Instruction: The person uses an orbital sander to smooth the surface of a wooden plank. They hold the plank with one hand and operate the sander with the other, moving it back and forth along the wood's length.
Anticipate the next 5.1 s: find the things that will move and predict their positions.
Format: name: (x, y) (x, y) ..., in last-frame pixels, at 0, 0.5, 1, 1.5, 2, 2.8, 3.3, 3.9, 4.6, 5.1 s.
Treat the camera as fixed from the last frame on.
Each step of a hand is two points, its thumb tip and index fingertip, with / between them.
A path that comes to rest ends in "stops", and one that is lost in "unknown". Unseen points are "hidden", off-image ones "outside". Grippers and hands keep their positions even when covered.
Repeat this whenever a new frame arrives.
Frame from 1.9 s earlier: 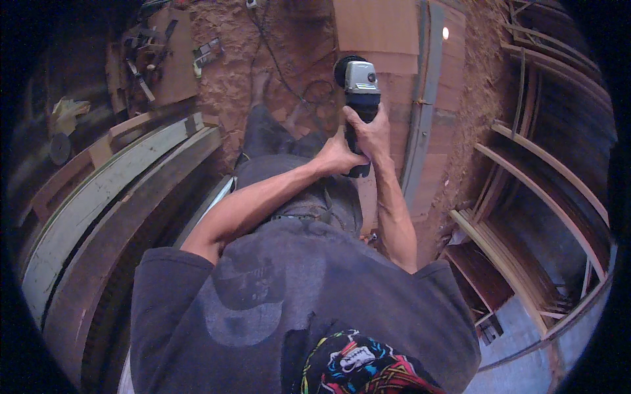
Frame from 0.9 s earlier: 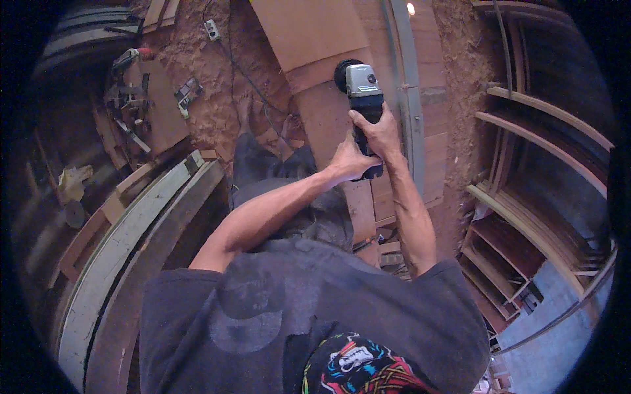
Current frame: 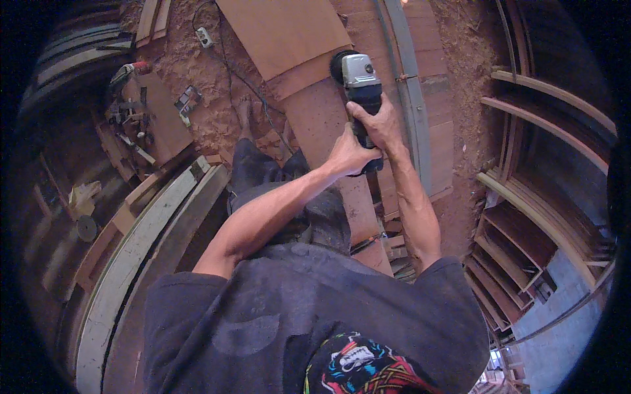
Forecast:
orbital sander with silver head: (364, 101) (371, 95) (333, 113) (375, 102) (373, 97) (346, 109) (343, 109) (341, 111) (341, 112) (346, 111)
left hand: (382, 153)/(360, 125) (387, 147)/(366, 118) (361, 164)/(340, 134) (390, 153)/(369, 125) (387, 148)/(367, 124) (373, 162)/(348, 132) (369, 163)/(345, 137) (366, 165)/(343, 138) stops
right hand: (350, 105)/(365, 97) (357, 97)/(372, 92) (320, 125)/(340, 110) (359, 105)/(374, 98) (359, 100)/(374, 94) (329, 122)/(347, 106) (325, 120)/(344, 106) (323, 121)/(341, 110) (326, 123)/(343, 111) (328, 120)/(346, 110)

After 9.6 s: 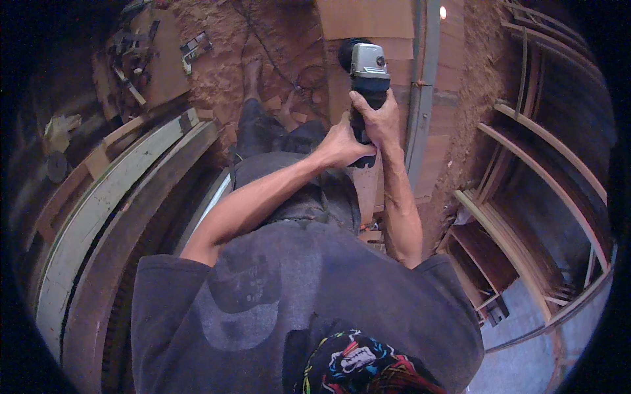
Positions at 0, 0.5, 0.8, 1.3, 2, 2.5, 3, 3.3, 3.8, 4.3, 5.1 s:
orbital sander with silver head: (368, 93) (367, 94) (381, 94) (410, 94) (404, 95) (400, 96) (357, 101) (383, 97) (348, 101) (355, 99) (349, 101)
left hand: (377, 150)/(358, 119) (378, 151)/(357, 118) (387, 150)/(368, 113) (407, 147)/(390, 117) (405, 148)/(384, 116) (397, 150)/(380, 120) (370, 157)/(352, 122) (387, 152)/(369, 117) (362, 157)/(343, 123) (364, 156)/(347, 120) (358, 160)/(341, 129)
right hand: (351, 94)/(368, 91) (351, 95)/(369, 90) (363, 96)/(380, 91) (399, 90)/(406, 90) (392, 92)/(402, 90) (391, 93)/(399, 92) (342, 107)/(363, 96) (369, 99)/(385, 94) (332, 108)/(354, 99) (336, 105)/(355, 97) (327, 107)/(347, 101)

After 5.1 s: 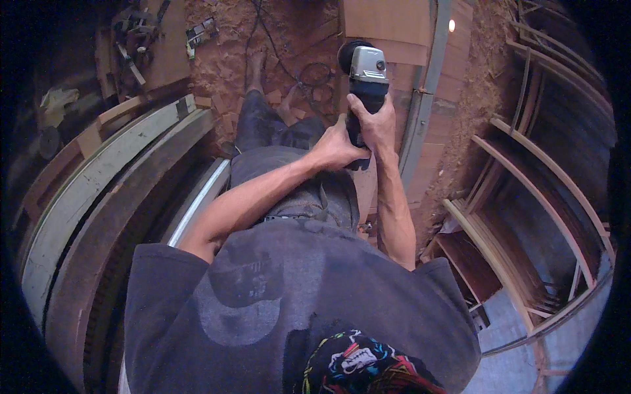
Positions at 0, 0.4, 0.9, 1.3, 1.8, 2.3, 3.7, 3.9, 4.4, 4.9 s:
orbital sander with silver head: (366, 95) (379, 94) (391, 96) (433, 129) (427, 136) (425, 144) (426, 148) (430, 150) (438, 149) (441, 152)
wide wooden plank with stepped end: (386, 28) (386, 28) (386, 28) (386, 28) (386, 28) outside hidden hidden hidden hidden
left hand: (369, 154)/(353, 122) (379, 151)/(361, 121) (387, 151)/(372, 114) (397, 150)/(388, 115) (390, 167)/(410, 141) (388, 48)/(366, 19) outside unknown
right hand: (346, 97)/(364, 94) (362, 93)/(378, 90) (376, 94)/(390, 94) (443, 121)/(433, 117) (453, 133)/(427, 122) (450, 145)/(426, 132) (454, 147)/(438, 137) (454, 148)/(440, 138) (463, 151)/(446, 141) (464, 153)/(449, 141)

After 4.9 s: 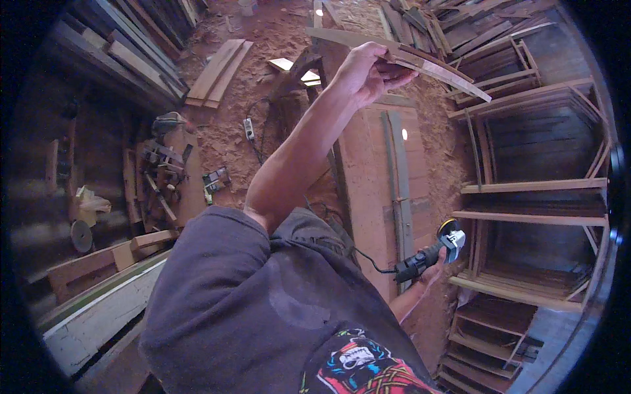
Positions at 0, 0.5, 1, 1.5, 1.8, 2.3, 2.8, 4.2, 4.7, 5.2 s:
orbital sander with silver head: (431, 255) (427, 257) (419, 259) (413, 259) (414, 261) (413, 260) (417, 257) (416, 264) (420, 264) (424, 259)
wide wooden plank with stepped end: (396, 57) (415, 58) (402, 49) (377, 47) (367, 52) (397, 63) (397, 69) (360, 123) (405, 202) (405, 202)
left hand: (388, 49)/(402, 53) (392, 41)/(400, 51) (340, 13)/(364, 31) (324, 12)/(344, 31) (314, 23)/(331, 39) (342, 39)/(345, 42) (335, 34)/(350, 44) (307, 131)/(299, 132) (382, 229)/(375, 207) (399, 296)/(410, 270)
right hand: (445, 249)/(434, 245) (442, 250)/(434, 248) (429, 254)/(424, 253) (421, 253)/(414, 251) (421, 254)/(414, 252) (422, 251)/(414, 251) (426, 249)/(420, 249) (421, 256)/(414, 255) (425, 258)/(417, 256) (431, 253)/(418, 250)

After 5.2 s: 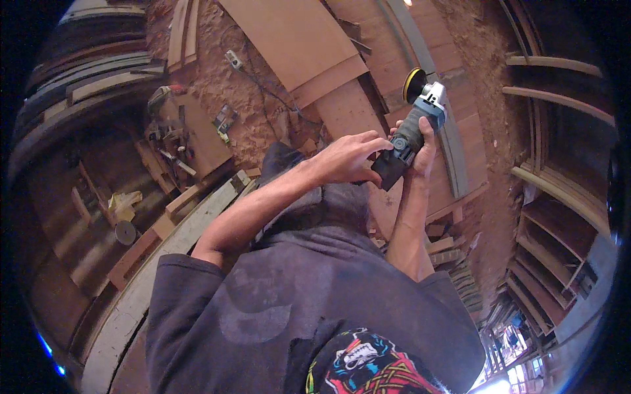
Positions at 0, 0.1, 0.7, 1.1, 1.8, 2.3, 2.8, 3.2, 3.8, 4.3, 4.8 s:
orbital sander with silver head: (413, 129) (412, 130) (409, 131) (413, 131) (372, 115) (332, 127) (331, 125) (332, 124) (334, 124) (337, 123) (348, 121)
left hand: (377, 189)/(390, 148) (377, 189)/(389, 149) (377, 191)/(389, 146) (383, 191)/(395, 150) (393, 167)/(365, 138) (367, 172)/(350, 145) (362, 170)/(344, 144) (364, 169)/(345, 142) (364, 170)/(346, 142) (366, 170)/(347, 142) (372, 168)/(350, 142)
right hand: (423, 119)/(408, 117) (422, 119)/(407, 118) (424, 116)/(406, 116) (431, 115)/(406, 117) (356, 128)/(370, 112) (318, 143)/(339, 123) (316, 138)/(335, 122) (317, 138)/(336, 121) (319, 138)/(339, 121) (319, 136)/(341, 120) (330, 131)/(349, 117)

